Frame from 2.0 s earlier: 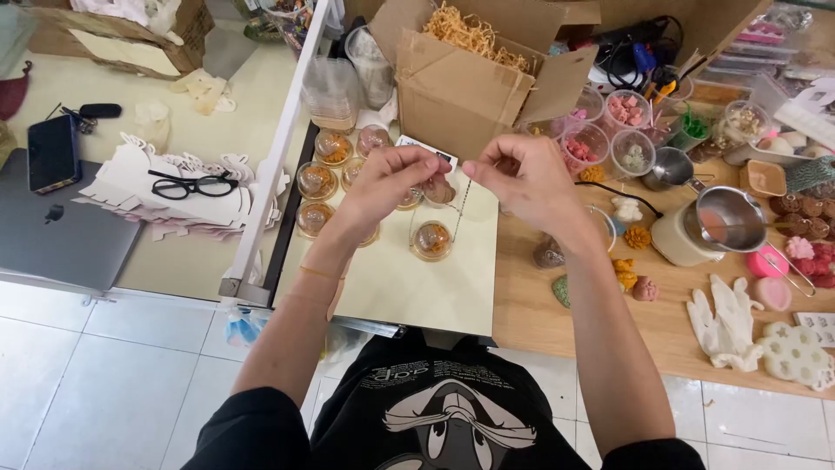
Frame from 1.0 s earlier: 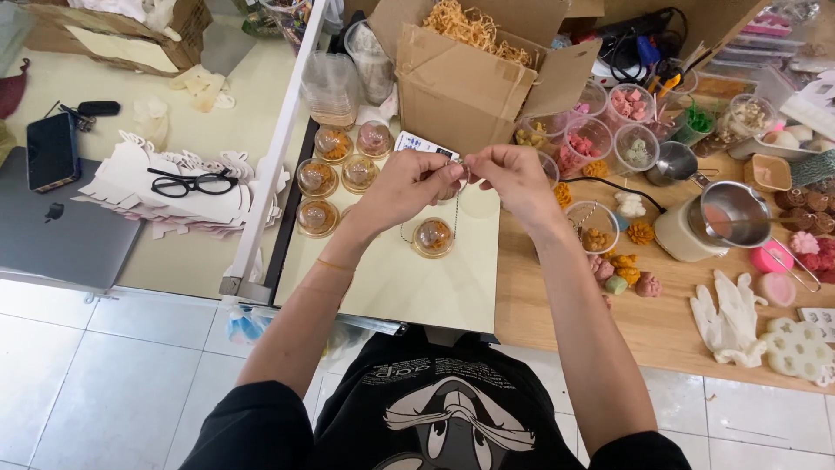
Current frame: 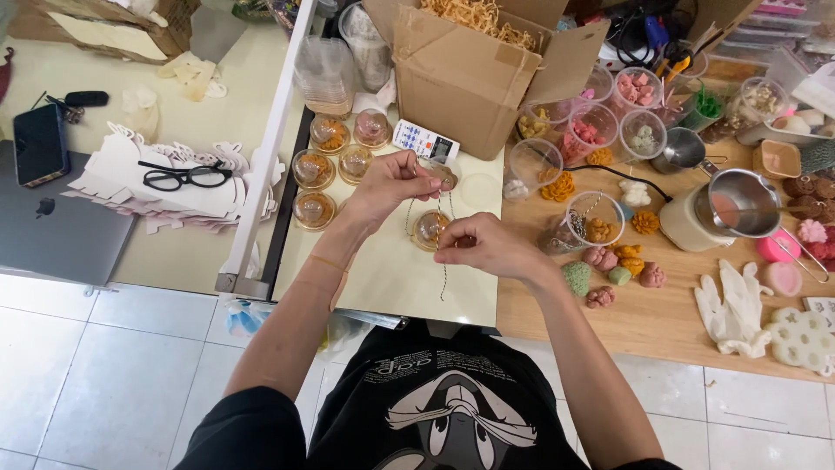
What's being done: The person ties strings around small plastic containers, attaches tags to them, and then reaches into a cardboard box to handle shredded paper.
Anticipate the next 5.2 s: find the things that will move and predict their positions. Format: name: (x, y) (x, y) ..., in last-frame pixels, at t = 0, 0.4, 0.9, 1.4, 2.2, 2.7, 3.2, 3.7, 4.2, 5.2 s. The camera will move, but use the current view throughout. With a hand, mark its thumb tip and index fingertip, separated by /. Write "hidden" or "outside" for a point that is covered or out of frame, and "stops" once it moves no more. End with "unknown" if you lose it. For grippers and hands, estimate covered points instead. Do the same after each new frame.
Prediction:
black-and-white twisted string: (441, 215) (447, 186) (445, 183) (427, 229) (428, 217) (432, 222) (431, 224) (428, 231) stops
left hand: (435, 181)/(422, 180) (436, 190)/(429, 184) (431, 188)/(427, 184) (405, 266)/(398, 280) (434, 241)/(408, 221) (430, 242)/(423, 198) (416, 230)/(412, 223) (423, 242)/(411, 241) (400, 249)/(397, 248) (414, 241)/(411, 237)
right hand: (438, 261)/(444, 260) (461, 173)/(450, 177) (447, 173)/(440, 180) (443, 141)/(444, 153) (442, 228)/(435, 205) (451, 220)/(450, 212) (444, 224)/(443, 218) (444, 231)/(443, 233) (452, 230)/(453, 234) (445, 236)/(452, 240)

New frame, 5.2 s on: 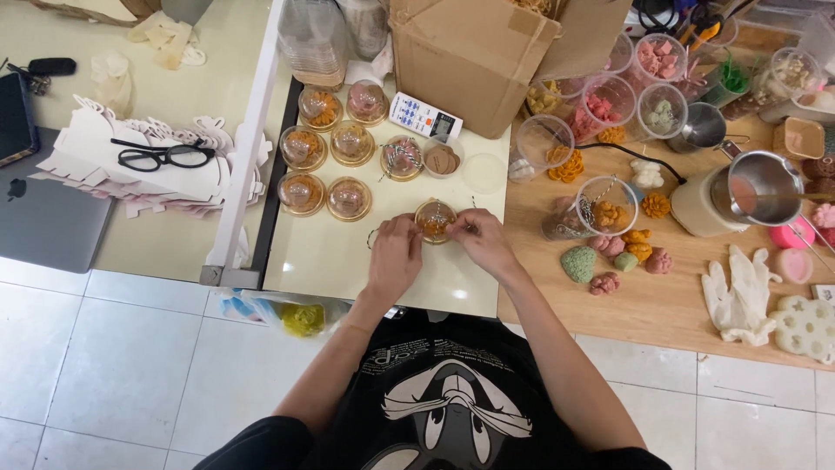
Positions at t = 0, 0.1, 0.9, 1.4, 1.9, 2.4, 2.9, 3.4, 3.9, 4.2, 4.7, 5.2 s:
clear dome container with gold base and orange candle: (434, 221) (435, 221) (448, 184) (439, 190) (427, 198) (437, 203) (442, 251) (444, 262) (430, 231) (441, 226) (442, 233) (433, 229)
black-and-white twisted string: (434, 223) (435, 223) (451, 187) (445, 191) (446, 211) (438, 201) (445, 246) (445, 253) (441, 216) (433, 232) (438, 233) (425, 235)
left hand: (417, 235)/(414, 230) (420, 236)/(416, 230) (413, 200)/(416, 189) (411, 193)/(426, 187) (404, 196)/(420, 194) (406, 196)/(426, 193) (428, 255)/(438, 233) (420, 254)/(437, 240) (403, 233)/(429, 216) (415, 228)/(437, 212) (426, 242)/(434, 213) (443, 252)/(419, 210)
right hand: (450, 229)/(457, 232) (447, 229)/(454, 233) (474, 199)/(477, 204) (465, 206)/(469, 212) (471, 217)/(463, 215) (461, 220)/(451, 211) (455, 246)/(449, 243) (453, 238)/(453, 239) (476, 229)/(482, 210) (438, 247)/(444, 219) (449, 242)/(444, 228) (441, 240)/(452, 250)

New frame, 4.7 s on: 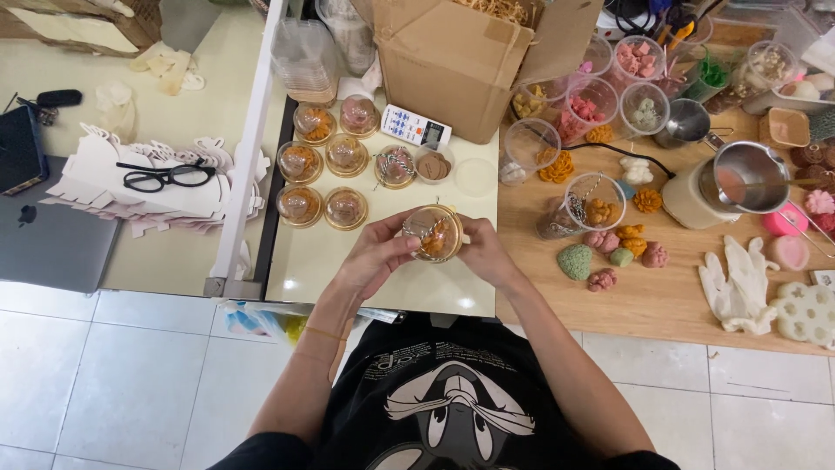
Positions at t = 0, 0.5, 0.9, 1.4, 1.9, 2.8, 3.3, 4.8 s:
clear dome container with gold base and orange candle: (432, 234) (418, 230) (417, 233) (418, 245) (408, 254) (425, 254) stops
black-and-white twisted string: (429, 234) (416, 236) (418, 225) (400, 243) (419, 244) (454, 242) (460, 247) (443, 246)
left hand: (416, 242)/(424, 214) (434, 251)/(410, 213) (434, 261)/(398, 227) (372, 256)/(365, 258) (407, 223)/(413, 233) (450, 241)/(455, 233) (455, 257)/(462, 227) (444, 242)/(445, 232)
right hand: (441, 243)/(435, 230) (431, 240)/(444, 250) (436, 222)/(446, 251) (419, 237)/(465, 253) (424, 240)/(462, 258) (454, 226)/(456, 224) (468, 259)/(468, 253) (467, 225)/(444, 210)

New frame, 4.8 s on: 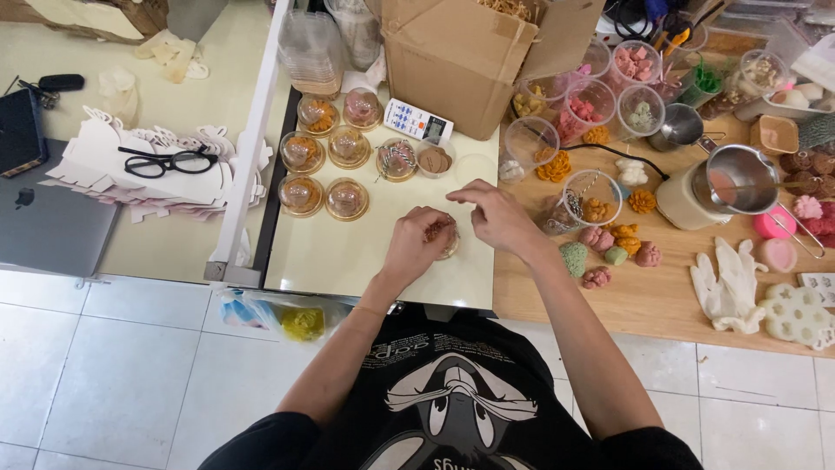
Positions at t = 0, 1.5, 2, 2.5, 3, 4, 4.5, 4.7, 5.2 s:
black-and-white twisted string: (446, 235) (453, 227) (449, 215) (449, 220) (446, 212) stops
left hand: (448, 230)/(449, 221) (448, 223)/(445, 221) (440, 214)/(438, 210) (439, 219)/(437, 215) (434, 219)/(432, 212) (445, 213)/(442, 207) (445, 211)/(446, 204) (444, 206)/(439, 202) (445, 211)/(447, 201)
right hand: (470, 214)/(449, 199) (455, 219)/(450, 214) (463, 203)/(464, 202) (457, 232)/(457, 225) (466, 216)/(463, 207) (459, 213)/(463, 212) (454, 215)/(453, 205) (456, 212)/(455, 205) (458, 207)/(457, 207)

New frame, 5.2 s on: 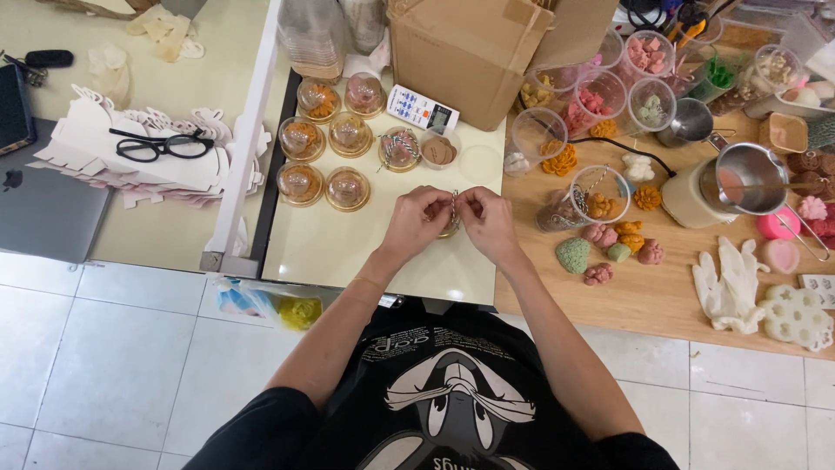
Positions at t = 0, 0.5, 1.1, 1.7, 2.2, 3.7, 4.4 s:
left hand: (448, 208)/(450, 198) (446, 201)/(447, 197) (437, 205)/(438, 199) (436, 211)/(434, 205) (433, 216)/(432, 207) (440, 220)/(445, 205) (437, 219)/(438, 206)

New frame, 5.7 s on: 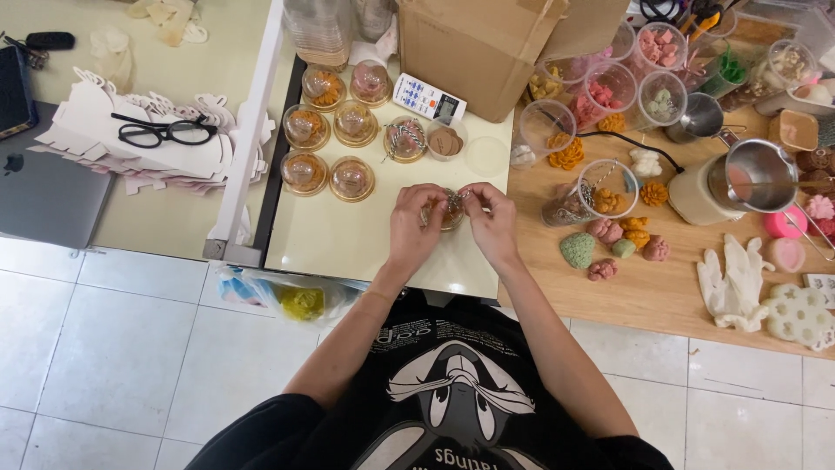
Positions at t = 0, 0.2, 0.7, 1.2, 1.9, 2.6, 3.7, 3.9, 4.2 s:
right hand: (466, 194)/(461, 194) (464, 195)/(459, 197) (458, 203)/(458, 200) (465, 206)/(457, 192) (465, 193)/(463, 191) (453, 205)/(465, 210) (467, 211)/(472, 208) (460, 194)/(463, 194) (463, 206)/(463, 186)

